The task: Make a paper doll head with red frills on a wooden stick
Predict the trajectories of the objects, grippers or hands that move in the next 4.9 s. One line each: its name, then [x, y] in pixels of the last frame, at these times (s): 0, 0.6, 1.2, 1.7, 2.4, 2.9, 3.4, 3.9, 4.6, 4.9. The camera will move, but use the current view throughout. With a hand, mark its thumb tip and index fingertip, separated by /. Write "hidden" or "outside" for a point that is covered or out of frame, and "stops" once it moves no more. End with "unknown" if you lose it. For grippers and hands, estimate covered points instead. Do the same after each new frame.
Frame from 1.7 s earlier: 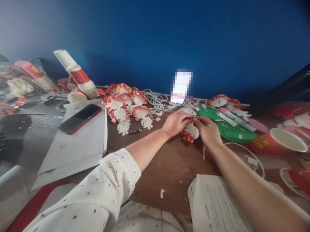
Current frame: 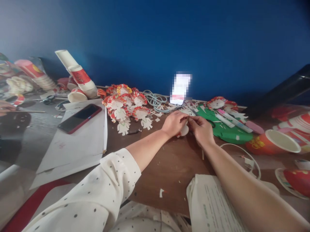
right hand: [188, 118]/[188, 118] [192, 118]/[191, 118] [190, 121]/[187, 116] [190, 120]/[188, 116] [187, 122]/[186, 118] [188, 122]/[187, 119] stops

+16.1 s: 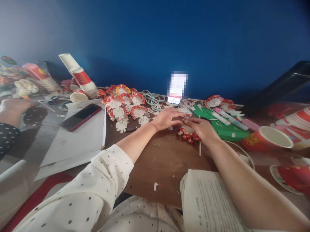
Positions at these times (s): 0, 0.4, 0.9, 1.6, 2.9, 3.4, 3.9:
left hand: [183, 122]/[187, 115] [182, 118]/[186, 117] [183, 119]/[185, 118] [182, 121]/[184, 121] [182, 119]/[187, 118] stops

